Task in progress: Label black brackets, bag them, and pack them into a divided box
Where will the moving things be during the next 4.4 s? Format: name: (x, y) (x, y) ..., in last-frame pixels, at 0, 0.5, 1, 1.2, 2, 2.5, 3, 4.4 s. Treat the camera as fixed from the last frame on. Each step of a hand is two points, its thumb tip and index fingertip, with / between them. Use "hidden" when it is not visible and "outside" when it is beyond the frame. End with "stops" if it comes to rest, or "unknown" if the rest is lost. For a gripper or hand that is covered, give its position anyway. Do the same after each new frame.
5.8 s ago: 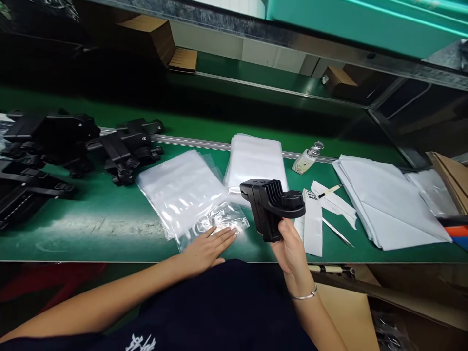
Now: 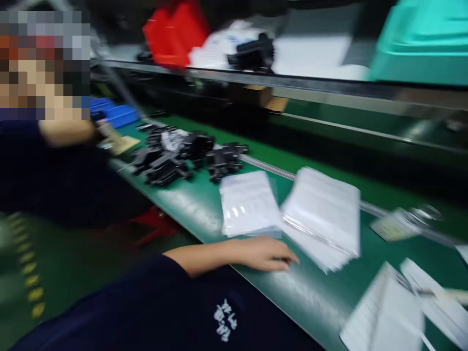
black plastic bracket: hidden (162, 165) (200, 202) (244, 229) (282, 254) (296, 269) (279, 264) (263, 236)
left hand: (282, 263)/(293, 260) (161, 164)/(158, 156) (203, 204)/(216, 200) (240, 236)/(256, 226) (277, 233)/(281, 230) (275, 272)/(286, 245) (263, 274)/(273, 240) (254, 225)/(258, 213)

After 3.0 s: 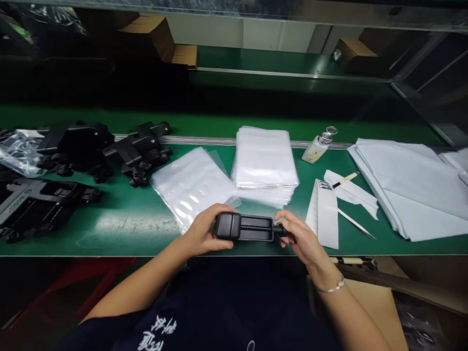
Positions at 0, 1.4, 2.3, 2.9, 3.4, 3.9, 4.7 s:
black plastic bracket: (246, 227) (223, 212) (216, 210) (217, 206) (210, 191) (247, 215) (231, 213)
left hand: (233, 245)/(233, 211) (206, 208)/(209, 193) (190, 198)/(205, 194) (191, 201)/(204, 192) (177, 180)/(195, 183) (233, 218)/(233, 182) (205, 205)/(222, 200)
right hand: (281, 222)/(275, 222) (255, 213)/(252, 207) (246, 209)/(247, 207) (248, 209)/(247, 208) (222, 240)/(211, 225) (267, 198)/(253, 198) (256, 212)/(256, 206)

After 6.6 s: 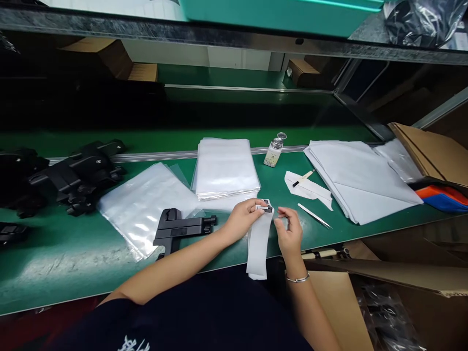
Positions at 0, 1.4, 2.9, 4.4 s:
black plastic bracket: (180, 229) (170, 231) (167, 234) (205, 222)
white label backing strip: (260, 239) (276, 202) stops
small label sticker: (268, 209) (184, 230) (183, 232) (222, 212)
left hand: (266, 210)/(268, 207) (173, 233)/(183, 218) (169, 252)/(184, 241) (209, 255)/(215, 234)
right hand: (274, 216)/(273, 210) (189, 223)/(194, 231) (197, 231)/(190, 216) (235, 226)/(229, 212)

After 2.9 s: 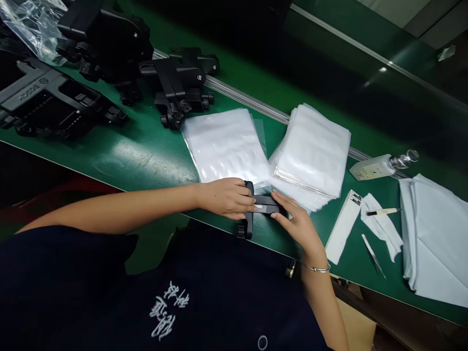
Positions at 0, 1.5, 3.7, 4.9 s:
black plastic bracket: (256, 206) (339, 242) hidden (294, 247)
clear plastic bag: hidden (244, 200) (266, 218) (254, 213)
small label sticker: (261, 208) (332, 226) hidden (293, 241)
left hand: (246, 220)/(258, 215) (264, 234)/(272, 216) (276, 228)/(274, 232) (272, 238)/(274, 237)
right hand: (273, 214)/(271, 194) (342, 250)/(340, 230) unknown

